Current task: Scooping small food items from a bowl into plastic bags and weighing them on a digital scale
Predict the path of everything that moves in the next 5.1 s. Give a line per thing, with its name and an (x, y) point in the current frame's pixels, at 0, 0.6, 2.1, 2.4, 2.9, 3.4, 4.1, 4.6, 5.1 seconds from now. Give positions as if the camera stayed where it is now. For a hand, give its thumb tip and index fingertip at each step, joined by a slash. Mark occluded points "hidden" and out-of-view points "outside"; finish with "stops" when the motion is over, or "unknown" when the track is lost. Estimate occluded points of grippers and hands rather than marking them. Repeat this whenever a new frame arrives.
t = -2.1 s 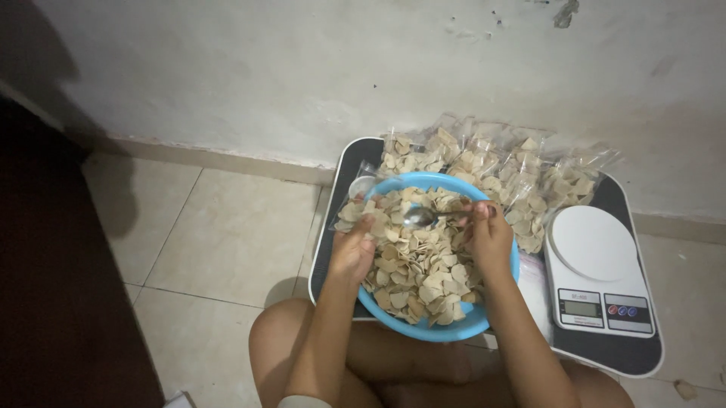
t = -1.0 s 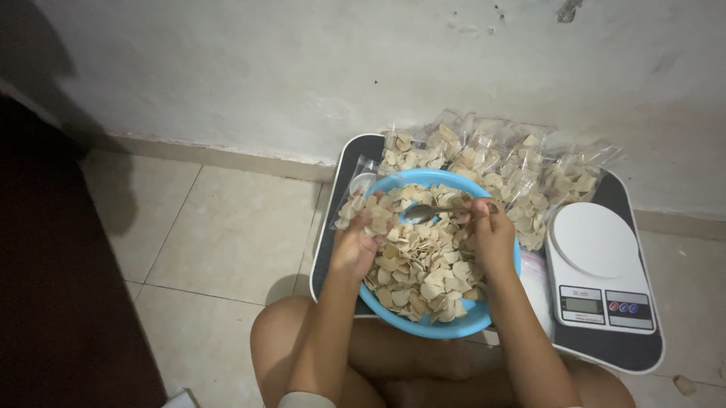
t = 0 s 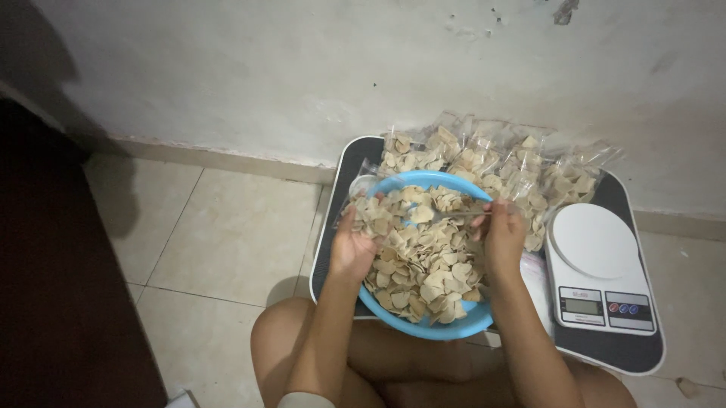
metal spoon: (451, 214) (442, 211) (448, 215) (447, 213) (432, 211) (443, 203) (460, 192) (454, 192) hidden
clear plastic bag of chips: (372, 212) (387, 211) (358, 213) (356, 213) (359, 212) (361, 212) (380, 211) (383, 213) (367, 221)
left hand: (347, 200)/(371, 193) (360, 205)/(383, 201) (365, 215)/(357, 190) (362, 212)/(355, 191) (361, 207)/(359, 186) (359, 209)/(360, 187) (356, 206)/(377, 192) (357, 201)/(382, 192) (334, 210)/(362, 191)
right hand: (502, 199)/(485, 207) (475, 214)/(467, 217) (489, 205)/(478, 213) (490, 205)/(480, 213) (457, 204)/(458, 210) (474, 200)/(470, 203) (505, 203)/(496, 206) (495, 212)/(489, 215) (434, 211)/(423, 194)

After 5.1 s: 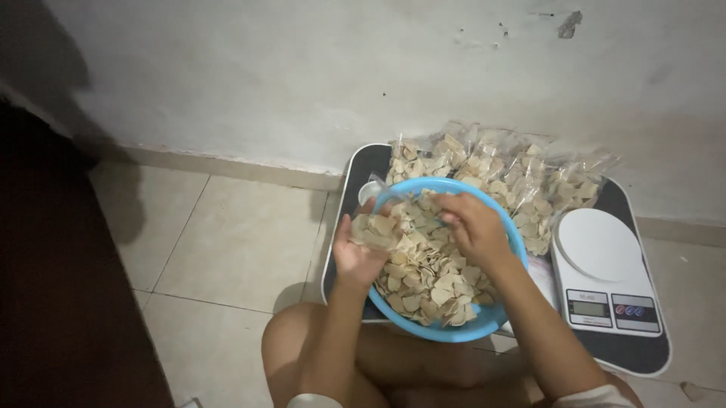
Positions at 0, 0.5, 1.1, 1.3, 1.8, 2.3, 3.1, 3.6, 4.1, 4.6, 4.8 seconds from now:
clear plastic bag of chips: (378, 227) (385, 227) (590, 217) (590, 224) (587, 227) (589, 232) (589, 232) (590, 236) (611, 233) (578, 180) (533, 177)
left hand: (346, 216)/(373, 198) (359, 211)/(388, 200) (351, 214)/(376, 201) (350, 214)/(374, 202) (346, 215)/(370, 202) (346, 213)/(369, 200) (349, 215)/(372, 202) (355, 217)/(380, 205) (401, 245)/(413, 231) (393, 229)/(416, 222) (428, 257)/(457, 258)
right hand: (446, 216)/(434, 200) (413, 230)/(414, 224) (611, 216)/(617, 217) (600, 235)/(603, 237) (590, 256)/(594, 251) (597, 268)/(610, 259) (587, 276)/(607, 270) (580, 273)/(601, 265) (632, 243)/(640, 251) (593, 187)/(611, 190) (553, 178)/(559, 174)

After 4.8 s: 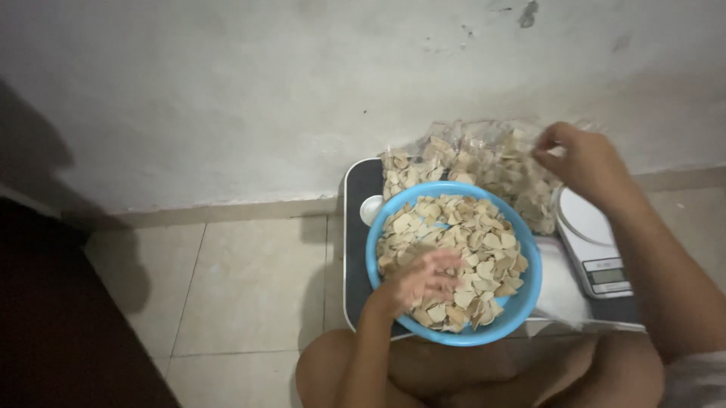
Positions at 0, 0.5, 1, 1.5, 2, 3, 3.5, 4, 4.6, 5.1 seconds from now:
metal spoon: hidden hidden hidden hidden hidden (542, 230) (615, 318) (680, 326) (605, 274) (467, 191)
clear plastic bag of chips: (516, 159) (471, 159) (477, 159) (474, 159) (447, 158) hidden hidden hidden hidden hidden
clear plastic bag: hidden hidden hidden hidden hidden hidden hidden (556, 269) (494, 252) (445, 237)
blue plastic bowl of chips: (454, 263) (454, 263) (453, 260) (449, 263) (454, 264) (453, 261) (476, 259) stops
left hand: (435, 259)/(463, 253) (462, 312)/(480, 306) (453, 323)/(476, 317) (467, 346)/(490, 333) (474, 352)/(492, 339) (466, 352)/(482, 333) (480, 315)/(487, 301) (456, 250)/(466, 247) (483, 253)/(485, 239) (441, 229)/(438, 212)
right hand: (536, 155)/(541, 151) (491, 156)/(489, 154) (497, 160)/(496, 160) (493, 158)/(493, 159) (465, 167)/(464, 168) (546, 240)/(544, 231) (531, 294)/(532, 264) (592, 281)/(578, 262) (509, 294)/(521, 289) (527, 151)/(499, 158)

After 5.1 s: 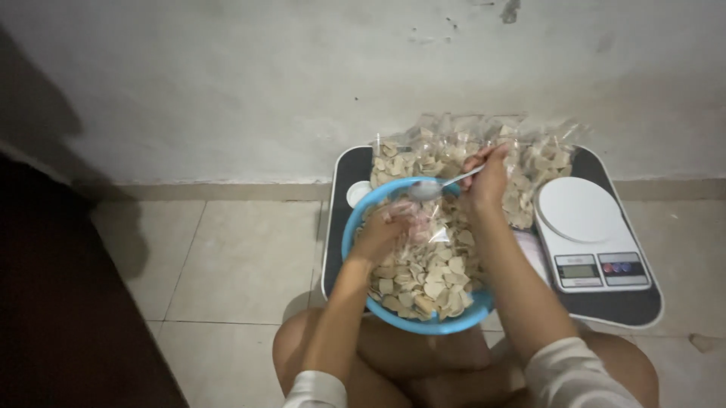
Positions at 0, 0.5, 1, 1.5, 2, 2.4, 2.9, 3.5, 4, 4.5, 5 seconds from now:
metal spoon: (448, 182) (444, 181) (449, 189) (439, 203) (422, 224) (419, 193) (415, 195) (414, 193) (413, 194) (419, 202) (414, 201)
clear plastic bag: (422, 227) (412, 233) (417, 246) (421, 235) (413, 236) (398, 211) (393, 210) (400, 209) (404, 213) (401, 211) (396, 212)
left hand: (417, 219)/(418, 202) (411, 214)/(413, 194) (431, 220)/(420, 203) (423, 226)/(423, 202) (415, 224)/(414, 187) (368, 193)/(393, 190) (375, 195)/(395, 191) (374, 198)/(399, 196) (378, 199)/(400, 195) (372, 197)/(402, 199) (370, 198)/(396, 194)
right hand: (509, 147)/(481, 152) (494, 159)/(467, 152) (510, 162)/(494, 156) (474, 160)/(459, 163) (429, 182)/(422, 189) (456, 167)/(445, 171) (457, 164)/(438, 175) (466, 167)/(444, 181) (461, 164)/(442, 175) (460, 168)/(442, 182) (455, 170)/(439, 182)

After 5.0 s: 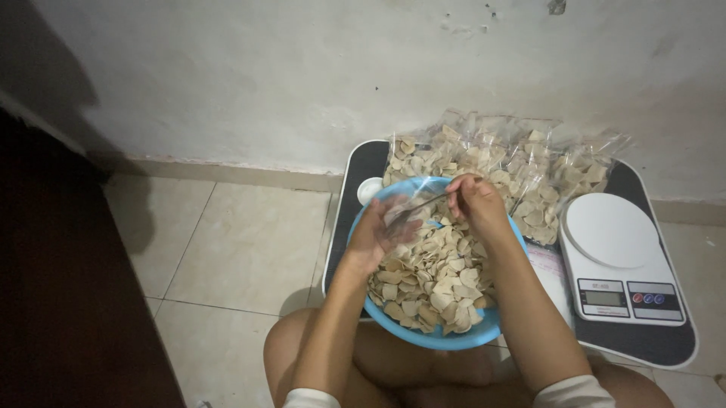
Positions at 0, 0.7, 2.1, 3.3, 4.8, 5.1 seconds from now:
metal spoon: (422, 205) (420, 205) (488, 193) (483, 177) (458, 210) (450, 276)
clear plastic bag: (403, 215) (400, 215) (399, 214) (393, 217) (370, 203) (371, 209)
left hand: (376, 198)/(404, 197) (369, 196)/(402, 196) (377, 201)/(406, 200) (382, 197)/(397, 189) (346, 194)/(377, 185) (351, 196)/(378, 189)
right hand: (469, 176)/(451, 187) (467, 177)/(447, 188) (539, 163)/(517, 177) (550, 166)/(521, 175) (491, 167)/(481, 186) (500, 226)/(479, 251)

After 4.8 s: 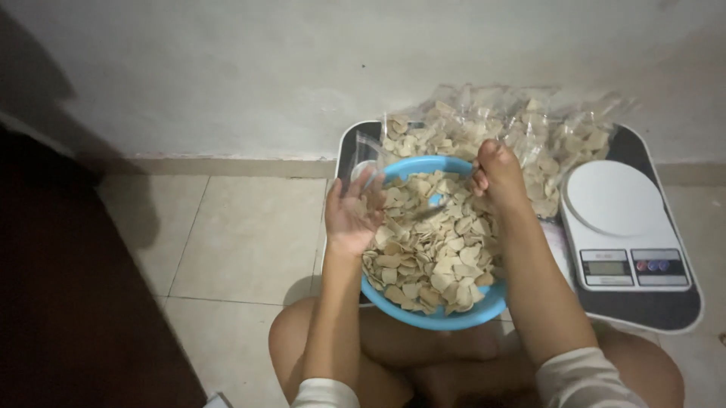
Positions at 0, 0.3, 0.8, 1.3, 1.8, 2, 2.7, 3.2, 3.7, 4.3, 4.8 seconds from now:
metal spoon: (454, 188) (448, 257) (463, 262) (435, 300) (478, 250) (510, 307) (484, 216) (463, 273) (464, 189) (476, 177) (476, 188)
clear plastic bag: (363, 187) (365, 194) (365, 195) (366, 201) (359, 198) (359, 197) (366, 200) (368, 201) (369, 201) (374, 208) (394, 209)
left hand: (338, 179)/(369, 168) (343, 182)/(371, 172) (338, 185)/(367, 174) (340, 190)/(367, 177) (334, 192)/(361, 179) (334, 193)/(362, 176) (341, 193)/(368, 180) (342, 192)/(369, 178) (345, 193)/(371, 179) (348, 192)/(374, 180) (374, 194)/(396, 189)
right hand: (486, 142)/(476, 162) (496, 202)/(477, 230) (501, 261)/(489, 261) (447, 310)/(438, 305) (519, 259)/(504, 254) (558, 294)/(538, 300) (517, 210)/(505, 210) (505, 261)/(494, 260) (520, 150)/(490, 169) (550, 156)/(521, 157) (512, 159)/(494, 161)

